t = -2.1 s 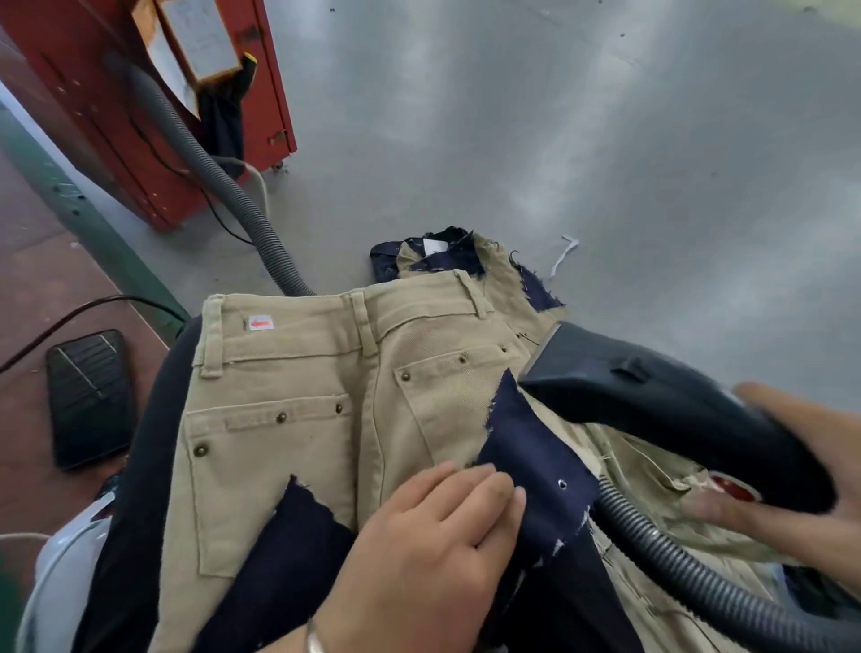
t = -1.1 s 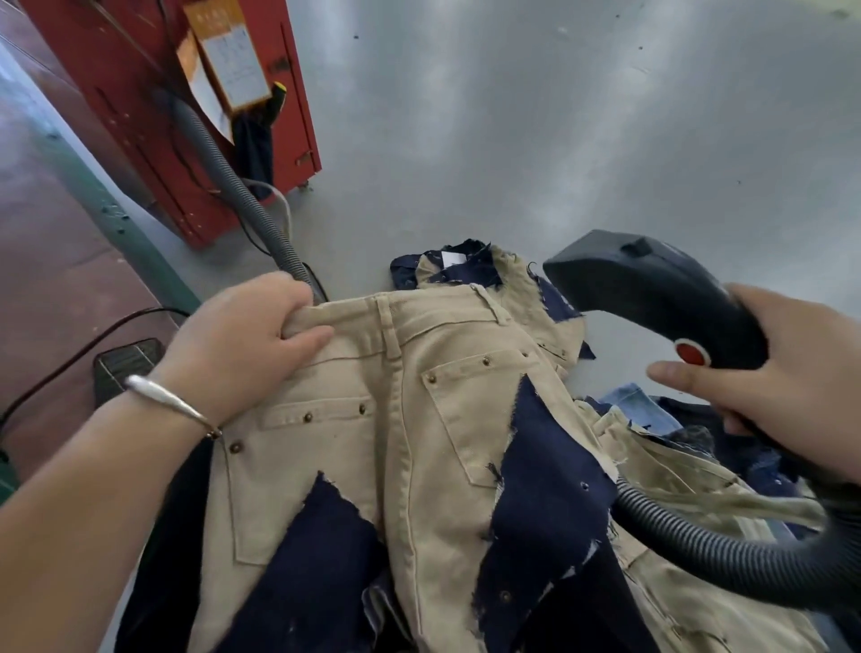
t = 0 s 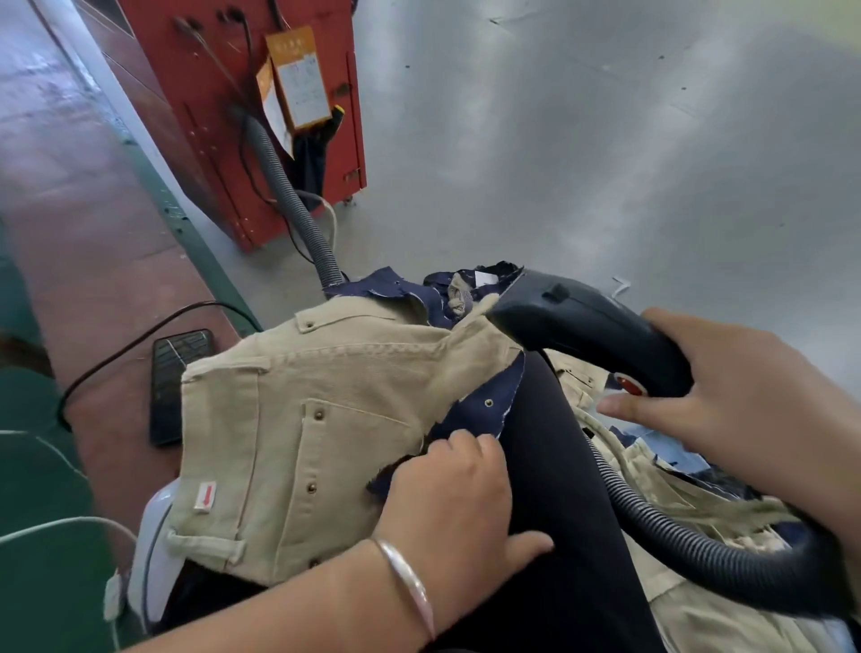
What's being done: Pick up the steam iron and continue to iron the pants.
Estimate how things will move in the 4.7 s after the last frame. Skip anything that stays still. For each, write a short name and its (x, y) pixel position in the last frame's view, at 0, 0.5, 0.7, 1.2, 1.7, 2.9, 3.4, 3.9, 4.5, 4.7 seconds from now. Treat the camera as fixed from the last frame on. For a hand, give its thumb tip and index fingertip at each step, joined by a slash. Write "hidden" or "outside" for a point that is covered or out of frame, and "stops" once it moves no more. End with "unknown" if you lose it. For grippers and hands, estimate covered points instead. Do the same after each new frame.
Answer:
black handheld steam iron with hose: (595, 326) (672, 271) (670, 322) (702, 348) (603, 373) (557, 305) (654, 371) (536, 304) (597, 373) (559, 356)
khaki shorts with navy patches: (352, 404) (410, 423) (409, 436) (407, 465) (379, 454) stops
left hand: (555, 528)/(489, 480) (623, 531)/(555, 516) unknown
right hand: (582, 409)/(618, 374) (661, 359)/(697, 311) (662, 415)/(699, 364) (717, 436)/(737, 398) (606, 455)/(628, 415) (560, 367)/(585, 345) (669, 427)/(691, 399) (540, 359)/(561, 337) (589, 461)/(607, 399) (553, 431)/(574, 382)

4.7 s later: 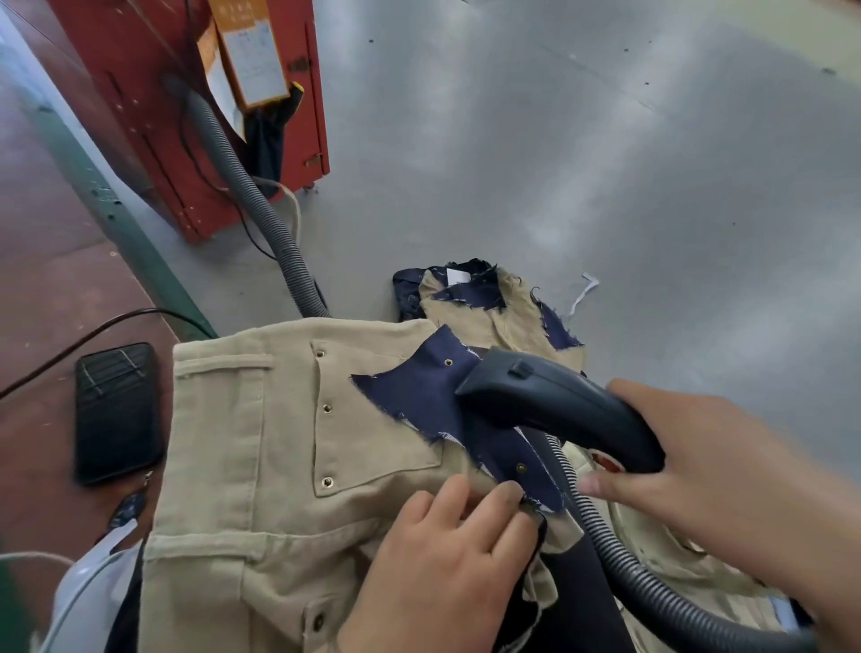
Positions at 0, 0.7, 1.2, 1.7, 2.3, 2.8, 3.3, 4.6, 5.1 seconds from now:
black handheld steam iron with hose: (562, 401) (651, 336) (545, 395) (500, 271) (630, 468) (549, 280) (678, 395) (604, 417) (440, 324)
khaki shorts with navy patches: (347, 512) (347, 512) (347, 512) (347, 512) (347, 512) (347, 512) (396, 482) (391, 502) (391, 502)
left hand: (503, 538)/(522, 533) (505, 531)/(520, 535) (510, 528)/(522, 539) (507, 539)/(523, 543) (511, 539)/(524, 543) (504, 536)/(522, 546) (585, 586)/(547, 510) (610, 646)/(561, 565) (619, 640)/(562, 526)
right hand: (557, 489)/(580, 434) (667, 420)/(679, 373) (545, 488)/(559, 421) (508, 332)/(532, 309) (659, 576)/(642, 474) (542, 350)/(573, 325) (737, 507)/(751, 433) (598, 508)/(615, 434) (451, 367)/(467, 325)

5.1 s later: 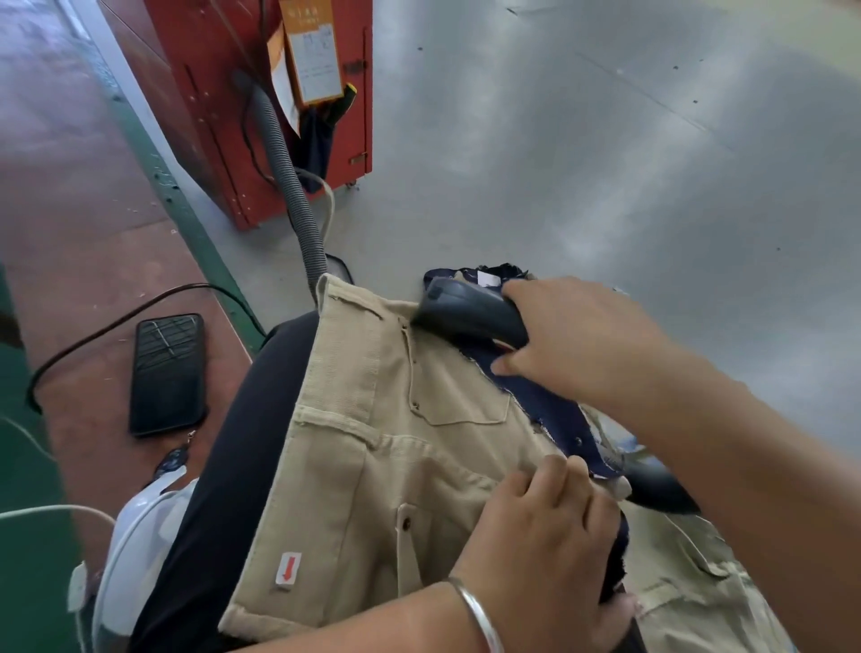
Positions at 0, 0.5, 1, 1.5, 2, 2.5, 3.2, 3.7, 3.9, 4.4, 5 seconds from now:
black handheld steam iron with hose: (478, 311) (655, 390) (475, 300) (656, 426) (486, 296) (688, 450) (596, 259) (710, 319) (693, 319) (647, 308) (781, 224)
khaki shorts with navy patches: (430, 455) (430, 455) (430, 455) (430, 455) (430, 455) (430, 455) (430, 455) (448, 475) (472, 450) (469, 409) (583, 317)
left hand: (629, 625)/(580, 516) (626, 630)/(578, 537) (626, 631)/(577, 543) (620, 620)/(570, 545) (619, 622)/(580, 524) (610, 605)/(568, 546) (574, 530)/(568, 492) (491, 412)/(431, 370) (474, 303)/(458, 320) (418, 353)/(414, 342) (505, 325)/(555, 260)
right hand: (485, 353)/(503, 313) (668, 477)/(688, 414) (484, 348)/(503, 313) (648, 522)/(675, 448) (490, 349)/(516, 314) (692, 529)/(702, 468) (578, 338)/(622, 312) (669, 420)/(725, 379) (664, 413)/(721, 382) (622, 404)/(675, 360) (803, 358)/(804, 312)

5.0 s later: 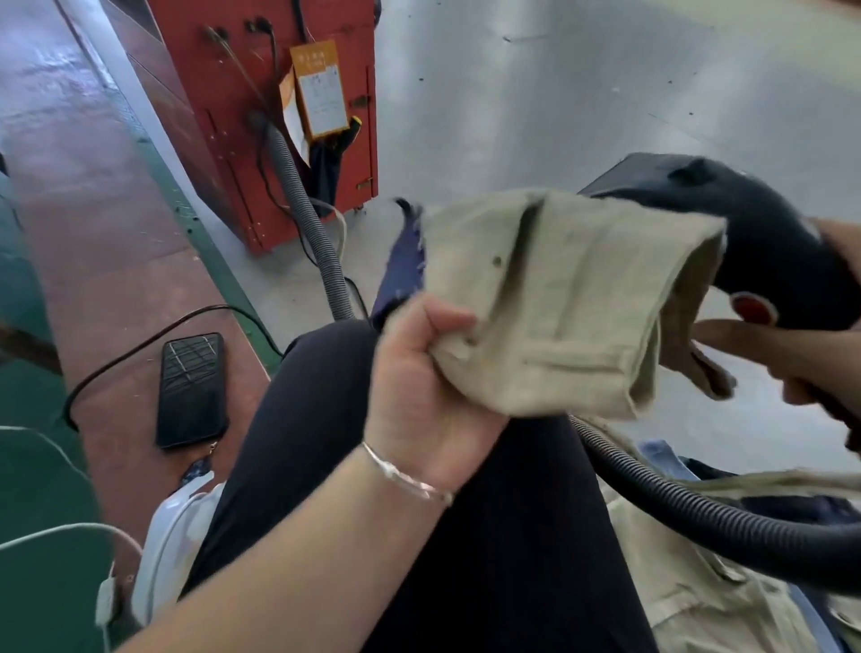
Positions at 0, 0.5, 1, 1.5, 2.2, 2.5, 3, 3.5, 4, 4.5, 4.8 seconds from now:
black handheld steam iron with hose: (740, 222) (594, 358) (568, 385) (472, 309) (605, 391) (499, 346) (577, 309) (522, 353) (514, 255) (627, 398) (534, 332)
khaki shorts with navy patches: (545, 303) (519, 433) (518, 427) (510, 413) (520, 413) (520, 411) (507, 392) (518, 406) (506, 394) (522, 402) (514, 398)
left hand: (491, 320)/(533, 262) (566, 485)/(567, 502) (488, 532)/(489, 472) (524, 535)/(513, 481) (570, 530)/(573, 528) (581, 543)/(583, 551) (547, 506)/(566, 513) (551, 509)/(562, 524) (549, 505)/(564, 522) (534, 482)/(541, 468) (536, 483)/(546, 489)
right hand: (764, 340)/(773, 302) (588, 460)/(606, 397) (564, 458)/(586, 408) (490, 355)/(506, 326) (610, 479)/(618, 405) (509, 398)/(537, 362) (574, 382)/(606, 351) (531, 414)/(562, 383) (519, 308)/(537, 284) (603, 487)/(635, 439) (536, 392)/(569, 369)

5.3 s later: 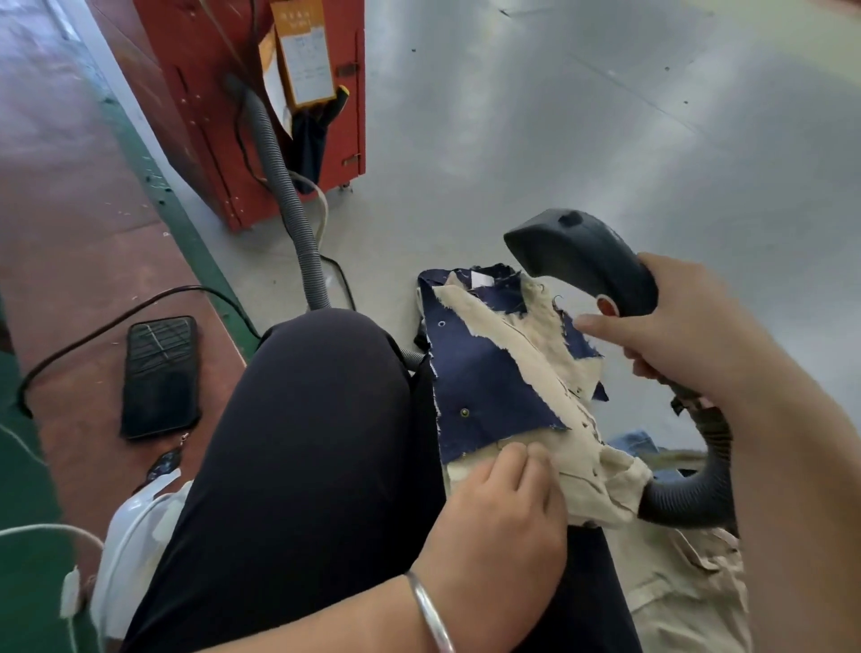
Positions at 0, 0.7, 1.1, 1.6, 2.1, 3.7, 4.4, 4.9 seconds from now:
black handheld steam iron with hose: (592, 253) (538, 339) (520, 256) (662, 342) (543, 361) (533, 233) (660, 457) (658, 331)
khaki shorts with navy patches: (525, 404) (520, 405) (512, 389) (544, 394) (536, 406) (519, 380) (545, 401) (534, 412)
left hand: (529, 489)/(536, 480) (528, 487)/(530, 480) (520, 480)/(529, 486) (589, 479)/(596, 414) (578, 569)/(528, 467) (552, 516)/(538, 490) (491, 477)/(518, 462) unknown
right hand: (572, 321)/(605, 300) (539, 408)/(574, 382) (516, 310)/(544, 296) (640, 433)/(672, 389) (541, 434)/(590, 407) (532, 278)/(558, 264) (647, 549)/(684, 511) (634, 385)/(671, 377)

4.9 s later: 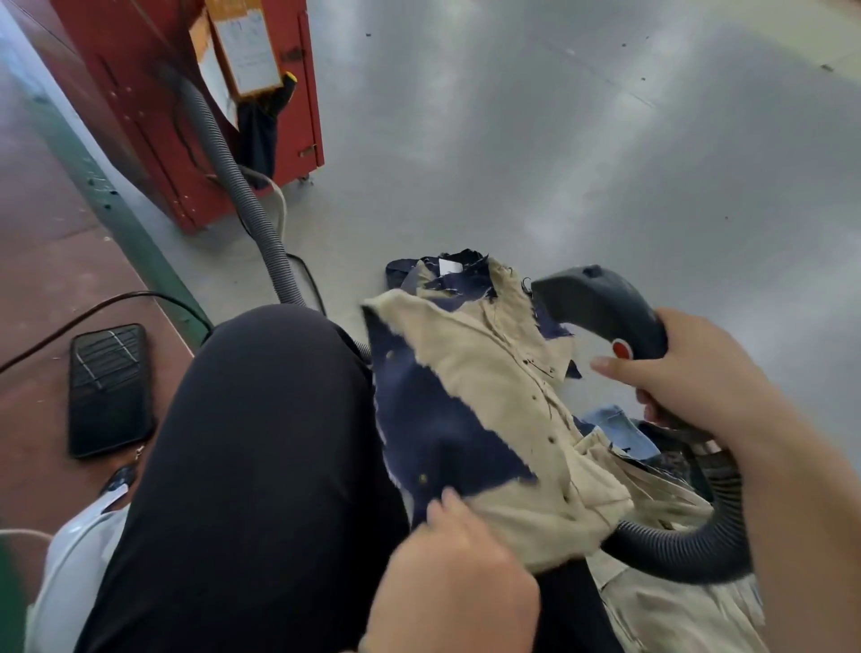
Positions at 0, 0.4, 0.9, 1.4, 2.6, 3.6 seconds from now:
black handheld steam iron with hose: (608, 304) (637, 314) (627, 301) (588, 365) (574, 400) (552, 358)
khaki shorts with navy patches: (489, 395) (481, 404) (471, 415) (378, 384) (354, 379) (354, 379)
right hand: (589, 359)/(623, 349) (609, 378)/(652, 368) (602, 372)/(648, 361) (574, 464)/(585, 400) (563, 495)/(575, 420) (551, 429)/(578, 399)

